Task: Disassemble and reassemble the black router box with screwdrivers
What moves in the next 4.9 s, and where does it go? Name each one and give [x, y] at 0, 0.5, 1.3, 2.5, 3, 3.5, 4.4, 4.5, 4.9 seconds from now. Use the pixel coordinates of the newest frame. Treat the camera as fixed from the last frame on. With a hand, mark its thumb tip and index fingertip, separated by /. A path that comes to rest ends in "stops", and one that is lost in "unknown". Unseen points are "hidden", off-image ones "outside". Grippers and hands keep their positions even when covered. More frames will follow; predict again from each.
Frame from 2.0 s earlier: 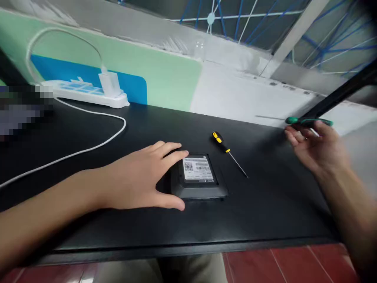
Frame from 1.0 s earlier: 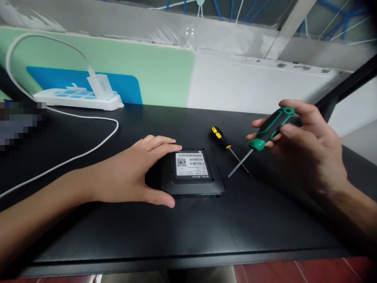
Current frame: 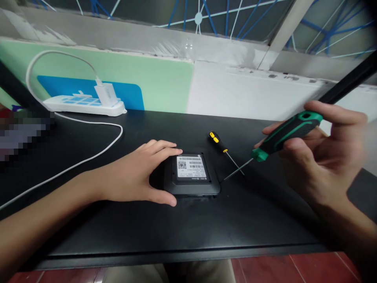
green and black screwdriver: [266, 149] [266, 155] [304, 148] [260, 138] [253, 135] [253, 135] [260, 141] [259, 140] [256, 137]
left hand: [176, 205]/[183, 154] [176, 205]/[182, 154] [174, 202]/[182, 154] [175, 201]/[181, 154] [176, 202]/[181, 153] [174, 200]/[179, 146] [174, 204]/[181, 149] stops
right hand: [281, 143]/[307, 105] [269, 154]/[320, 112] [346, 139]/outside [277, 133]/[305, 106] [266, 129]/[285, 103] [266, 130]/[286, 109] [274, 139]/[303, 120] [273, 138]/[303, 116] [268, 132]/[290, 108]

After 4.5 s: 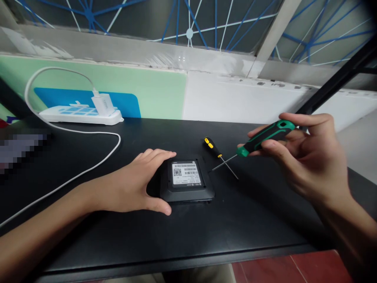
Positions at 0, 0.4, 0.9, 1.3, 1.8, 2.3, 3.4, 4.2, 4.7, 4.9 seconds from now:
green and black screwdriver: [249, 147] [246, 144] [246, 144] [248, 144] [243, 141] [247, 148] [253, 147] [263, 166] [255, 173] [255, 173]
left hand: [173, 212]/[177, 155] [174, 211]/[178, 157] [174, 211]/[178, 157] [173, 211]/[177, 157] [174, 211]/[176, 158] [174, 209]/[177, 158] [167, 207]/[177, 157] [172, 209]/[178, 157] stops
right hand: [261, 145]/[285, 125] [256, 140]/[274, 118] [261, 139]/[283, 124] [261, 141]/[282, 124] [254, 134]/[267, 117] [262, 144]/[280, 129] [265, 143]/[287, 124] [280, 163]/[297, 147] [271, 170]/[277, 159] [272, 170]/[278, 160]

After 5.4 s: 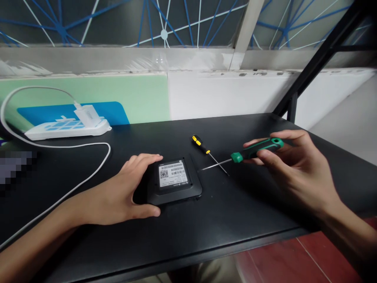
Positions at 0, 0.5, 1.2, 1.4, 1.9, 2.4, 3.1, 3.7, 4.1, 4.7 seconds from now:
green and black screwdriver: [241, 156] [238, 155] [235, 150] [229, 146] [234, 155] [234, 147] stops
left hand: [161, 210]/[163, 159] [160, 210]/[163, 159] [161, 211]/[164, 159] [161, 211]/[163, 159] [162, 212]/[164, 158] [161, 211]/[163, 158] [163, 212]/[164, 158] [171, 212]/[166, 158] [169, 206]/[169, 153] [176, 208]/[167, 146]
right hand: [257, 152]/[274, 139] [255, 150]/[271, 138] [247, 146]/[267, 126] [240, 146]/[261, 121] [247, 146]/[254, 139] [247, 139]/[262, 130] [233, 153]/[245, 148] [171, 148]/[183, 155] [175, 148]/[185, 155] [172, 143]/[185, 154]

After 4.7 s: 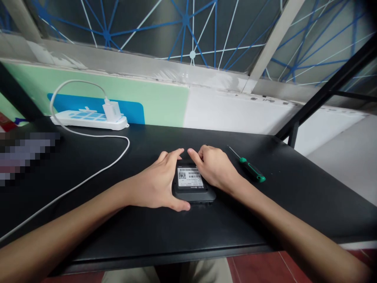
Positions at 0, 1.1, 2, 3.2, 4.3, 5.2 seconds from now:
black router cover with label: [191, 181] [191, 182] [192, 182] [191, 178] [183, 160] [192, 154]
left hand: [189, 207]/[184, 150] [188, 225]/[189, 159] [188, 213]/[190, 159] [188, 206]/[185, 153] [177, 186]/[176, 135] [187, 181]/[177, 130]
right hand: [189, 148]/[197, 160] [193, 146]/[199, 164] [193, 153]/[203, 165] [195, 146]/[201, 164] [191, 191]/[192, 132] [200, 179]/[208, 116]

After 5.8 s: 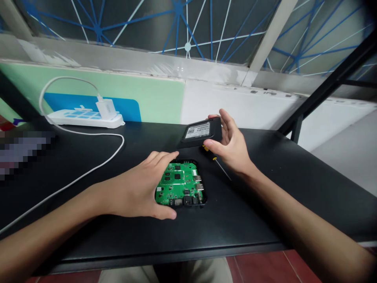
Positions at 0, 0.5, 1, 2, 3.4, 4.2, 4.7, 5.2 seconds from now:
black router cover with label: [199, 132] [198, 135] [196, 139] [178, 134] [181, 142] [180, 145] [184, 140] [188, 138]
router base with green circuit board: [180, 185] [137, 202] stops
left hand: [173, 218]/[183, 157] [142, 197]/[159, 143] [194, 168]/[210, 116] [184, 160]/[181, 105] [179, 161]/[178, 118] [176, 157]/[174, 125] [177, 151]/[176, 127] [174, 145]/[174, 130]
right hand: [203, 143]/[218, 104] [194, 151]/[216, 107] [188, 163]/[210, 103] [175, 174]/[193, 115] [180, 169]/[199, 124] [181, 168]/[198, 127] [185, 160]/[205, 123] [188, 156]/[209, 122]

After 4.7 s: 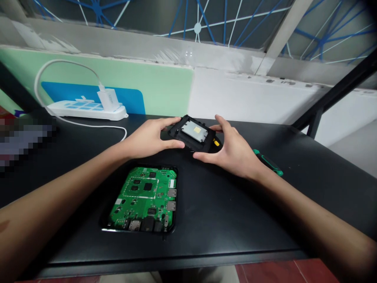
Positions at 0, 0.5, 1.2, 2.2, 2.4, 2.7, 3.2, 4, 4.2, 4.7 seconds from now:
yellow and black screwdriver: [219, 145] [219, 145] [219, 145] [219, 145] [219, 145] [224, 152] [240, 132] [237, 131] [237, 131] [239, 135]
black router cover with label: [193, 134] [197, 132] [198, 132] [198, 146] [206, 151] [214, 178] stops
left hand: [185, 145]/[184, 119] [182, 138]/[182, 122] [180, 138]/[181, 130] [188, 166]/[186, 118] [196, 175]/[194, 123] [204, 207]/[209, 146] [204, 210]/[204, 148] [207, 208]/[205, 155] stops
right hand: [194, 155]/[215, 115] [198, 151]/[220, 114] [198, 150]/[220, 115] [220, 160]/[211, 114] [242, 112]/[218, 115] [209, 142]/[213, 133] [237, 114]/[238, 98] [244, 115]/[252, 91] [243, 114]/[252, 91] [257, 116]/[258, 97]

